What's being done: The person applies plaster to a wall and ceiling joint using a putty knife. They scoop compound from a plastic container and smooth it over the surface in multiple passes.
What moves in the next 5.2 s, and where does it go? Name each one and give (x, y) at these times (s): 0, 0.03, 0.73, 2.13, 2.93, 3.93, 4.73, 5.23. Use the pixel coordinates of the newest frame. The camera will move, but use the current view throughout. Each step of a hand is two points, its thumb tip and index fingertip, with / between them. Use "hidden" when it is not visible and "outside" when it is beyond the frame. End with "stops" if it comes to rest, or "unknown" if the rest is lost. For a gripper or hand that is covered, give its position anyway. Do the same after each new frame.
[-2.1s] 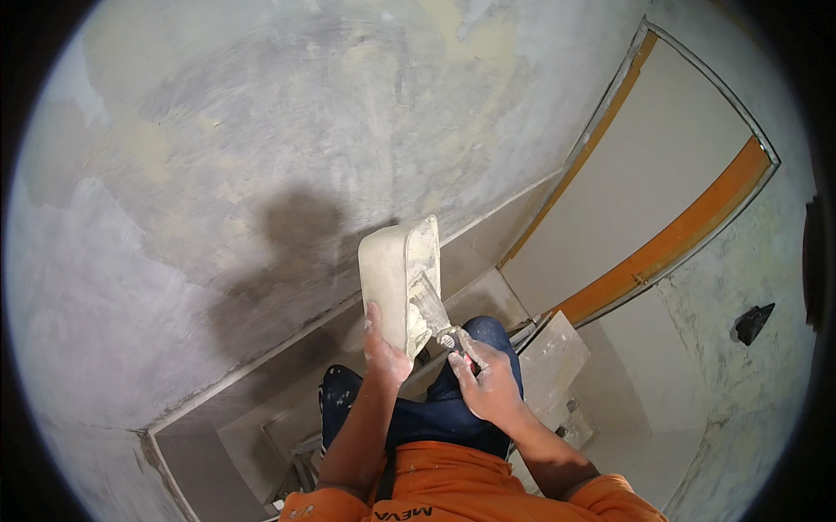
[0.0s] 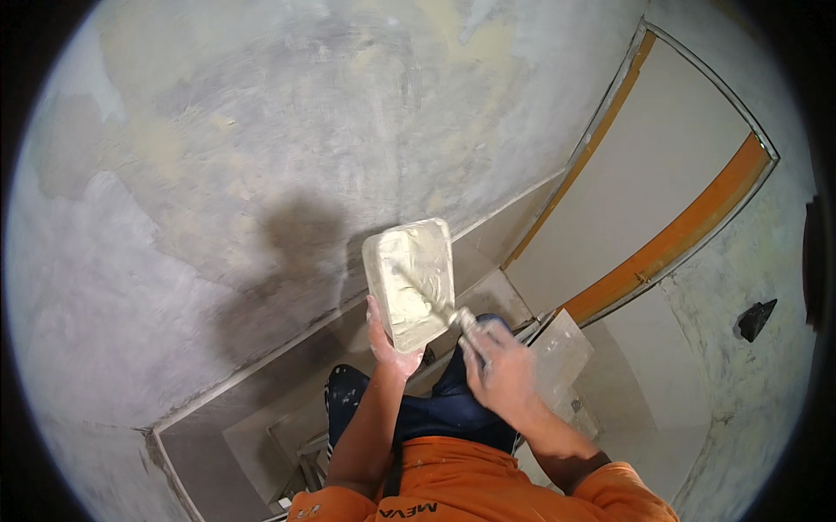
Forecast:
white plastic tub of plaster: (409, 282) (406, 283) (403, 287) (404, 286) (407, 282) (368, 261) (395, 269) (370, 266)
metal putty knife: (451, 316) (448, 326) (461, 308) (448, 303) (465, 288) (453, 340) (441, 335) (494, 358)
left hand: (363, 301)/(395, 279) (361, 301)/(393, 278) (354, 303)/(382, 283) (361, 304)/(391, 284) (361, 300)/(390, 281) (344, 299)/(370, 269) (359, 308)/(387, 279) (333, 302)/(357, 276)
right hand: (471, 348)/(469, 326) (468, 352)/(465, 330) (472, 339)/(474, 315) (462, 332)/(464, 312) (476, 322)/(478, 295) (476, 374)/(468, 346) (458, 346)/(441, 354) (505, 365)/(502, 365)

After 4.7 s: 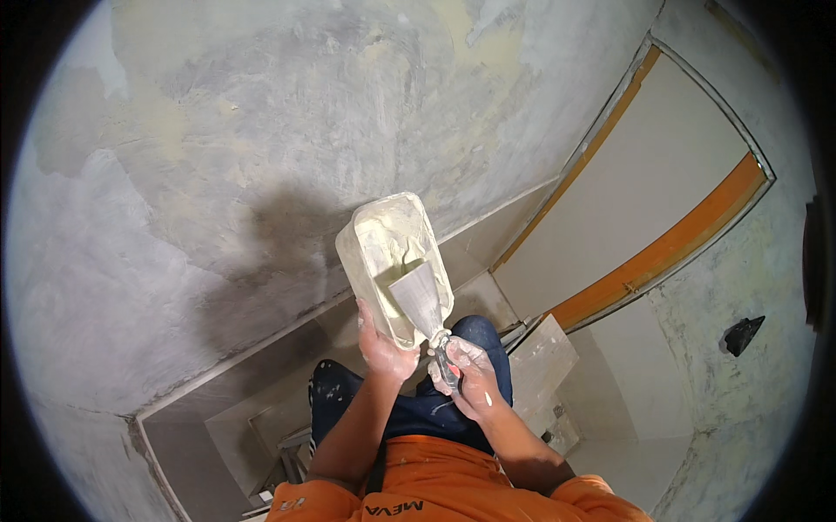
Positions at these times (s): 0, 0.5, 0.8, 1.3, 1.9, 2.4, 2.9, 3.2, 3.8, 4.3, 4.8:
white plastic tub of plaster: (393, 264) (368, 259) (374, 270) (388, 275) (404, 278) (376, 275) (322, 313) (295, 323) (244, 341) (257, 338) (267, 336)
metal putty knife: (435, 331) (485, 357) (490, 323) (443, 303) (439, 290) (451, 282) (422, 294) (393, 293) (352, 325) (346, 284) (424, 284)
left hand: (355, 300)/(384, 273) (329, 293)/(353, 268) (331, 291)/(353, 270) (353, 288)/(373, 273) (375, 283)/(393, 279) (341, 289)/(357, 277) (288, 331)/(304, 314) (260, 347)/(275, 328) (223, 366)/(235, 346) (237, 356)/(253, 335) (242, 355)/(256, 336)
right hand: (452, 344)/(434, 350) (495, 365)/(492, 364) (522, 339)/(524, 320) (457, 298)/(472, 290) (463, 242)/(459, 258) (482, 281)/(474, 284) (420, 315)/(419, 305) (381, 308)/(384, 301) (352, 340)/(356, 323) (348, 290)/(357, 289) (412, 294)/(409, 292)

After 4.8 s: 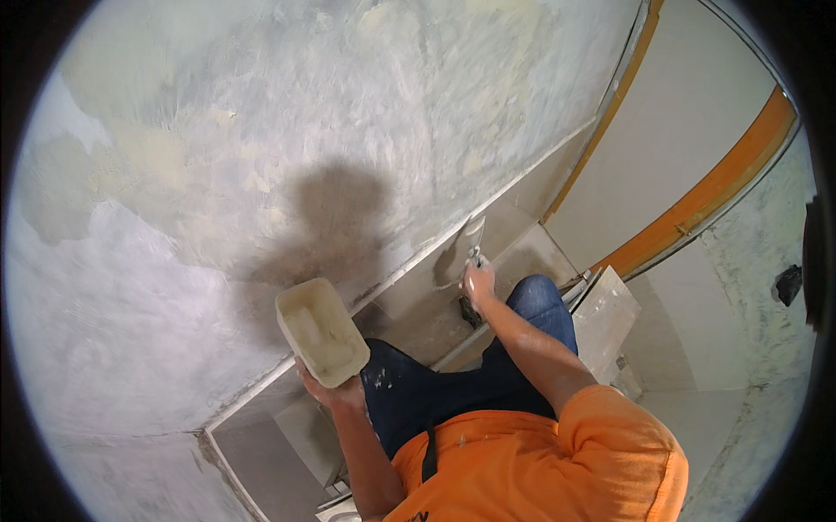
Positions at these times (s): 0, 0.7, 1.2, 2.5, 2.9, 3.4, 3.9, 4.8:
white plastic tub of plaster: (321, 331) (318, 335) (328, 329) (375, 298) (366, 307) (363, 313) (354, 311) (356, 309)
metal putty knife: (474, 249) (452, 254) (428, 282) (456, 234) (505, 214) (440, 269) (489, 207) (460, 248)
left hand: (298, 356)/(311, 334) (295, 359)/(305, 336) (302, 356)/(315, 332) (342, 320)/(360, 300) (335, 327)/(353, 306) (335, 330)/(353, 309) (325, 333)/(341, 311) (327, 333)/(342, 313)
right hand: (463, 262)/(460, 260) (447, 268)/(451, 271) (431, 288)/(433, 289) (451, 248)/(454, 248) (501, 226)/(499, 225) (452, 284)/(448, 269) (487, 231)/(485, 227) (469, 265)/(459, 250)

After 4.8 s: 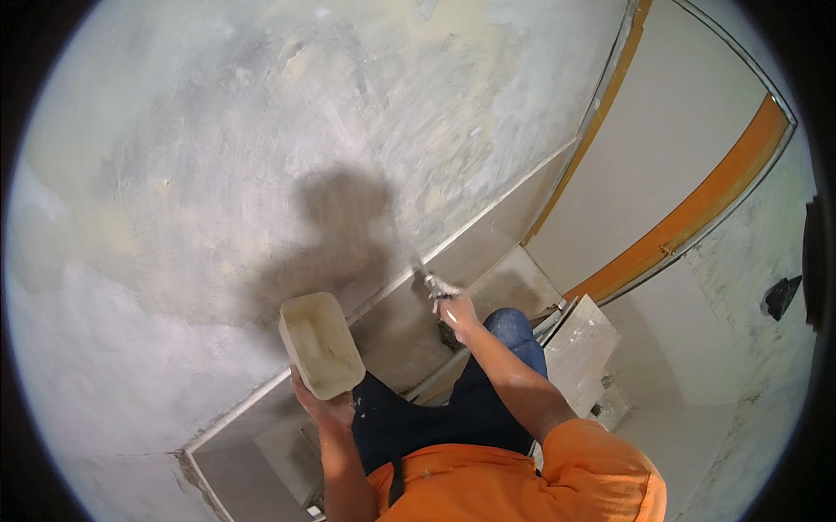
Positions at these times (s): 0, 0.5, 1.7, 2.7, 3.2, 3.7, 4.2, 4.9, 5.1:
white plastic tub of plaster: (321, 345) (295, 362) (285, 375) (281, 372) (274, 379) (275, 378) (280, 377) (278, 376) (273, 382)
metal putty knife: (430, 281) (410, 315) (386, 310) (390, 285) (421, 299) (452, 276) (370, 305) (373, 309) (358, 298)
left hand: (293, 367)/(308, 347) (273, 388)/(286, 367) (268, 399)/(280, 376) (261, 401)/(273, 375) (260, 405)/(268, 381) (258, 405)/(267, 381) (265, 405)/(274, 382) (264, 406)/(272, 383) (260, 408)/(268, 385)
right hand: (438, 298)/(429, 283) (417, 327)/(413, 322) (406, 312)/(414, 299) (401, 289)/(409, 279) (434, 303)/(445, 300) (452, 288)/(464, 288) (385, 306)/(391, 297) (384, 314)/(394, 302) (373, 302)/(378, 289)

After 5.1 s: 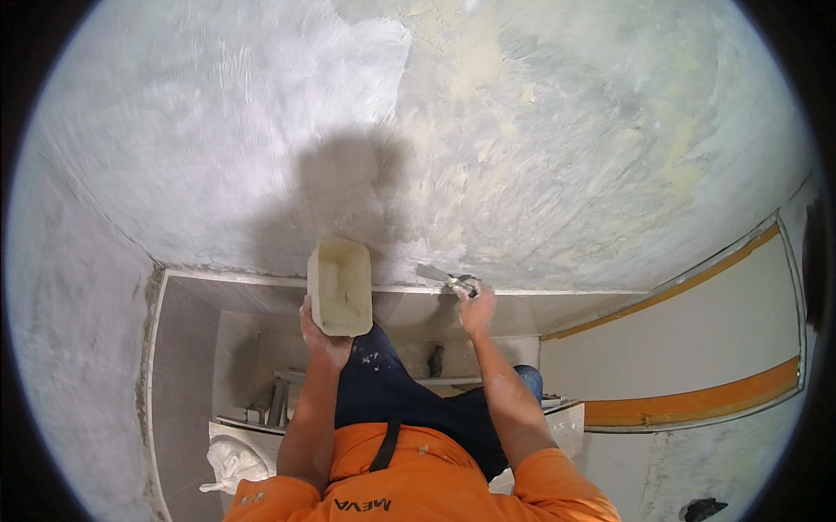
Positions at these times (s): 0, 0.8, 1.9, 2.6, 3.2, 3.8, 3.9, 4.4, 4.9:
white plastic tub of plaster: (340, 286) (365, 290) (349, 283) (349, 288) (339, 285) (338, 281) stops
metal putty knife: (451, 279) (481, 304) (463, 284) (457, 283) (449, 302) (483, 323) (476, 312) (489, 323) (476, 297)
left hand: (308, 298)/(330, 285) (331, 297)/(356, 287) (317, 295)/(336, 280) (314, 297)/(338, 285) (304, 299)/(328, 285) (305, 295)/(330, 280) stops
right hand: (460, 291)/(470, 285) (488, 316)/(475, 323) (465, 293)/(472, 287) (464, 293)/(467, 288) (452, 313)/(455, 312) (481, 328)/(487, 332) (474, 323)/(478, 322) (483, 325)/(487, 327) (474, 310)/(480, 309)

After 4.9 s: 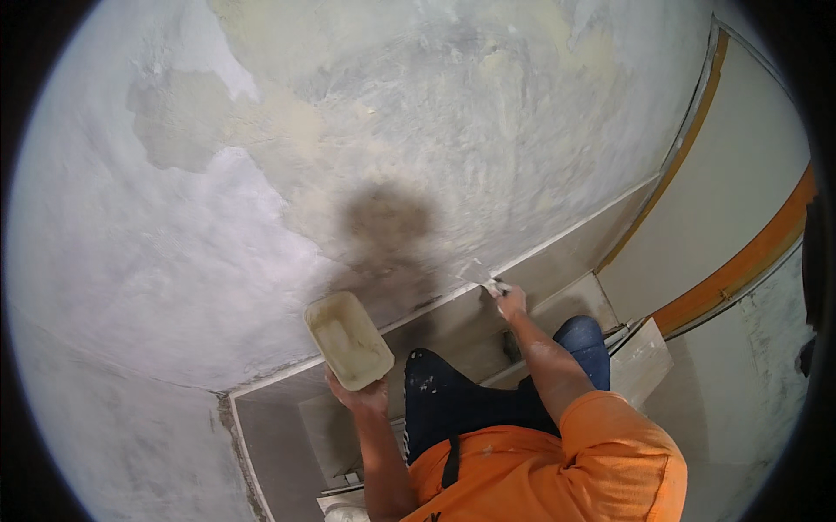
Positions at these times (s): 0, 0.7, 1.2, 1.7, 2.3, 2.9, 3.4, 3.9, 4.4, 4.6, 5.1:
white plastic tub of plaster: (349, 339) (362, 344) (448, 277) (519, 230) (483, 254) (489, 259) (489, 261) (491, 266) (484, 273) (495, 271) (474, 265)
metal putty knife: (489, 282) (469, 312) (510, 312) (585, 283) (561, 332) (583, 330) (564, 353) (606, 321) (570, 323) (550, 346) (585, 321)
left hand: (328, 364)/(341, 343) (337, 366)/(353, 346) (417, 309)/(441, 288) (481, 248)/(509, 229) (452, 281)/(472, 252) (449, 281)/(471, 259) (450, 284)/(474, 259) (452, 291)/(469, 266) (447, 297)/(461, 268) (462, 289)/(459, 272) (434, 284)/(447, 269)
right hand: (493, 294)/(499, 289) (485, 307)/(471, 334) (522, 320)/(507, 329) (591, 301)/(576, 303) (565, 343)/(562, 350) (600, 337)/(563, 357) (579, 356)/(560, 372) (613, 345)/(617, 324) (581, 346)/(583, 332) (566, 361)/(560, 348) (585, 348)/(587, 331)

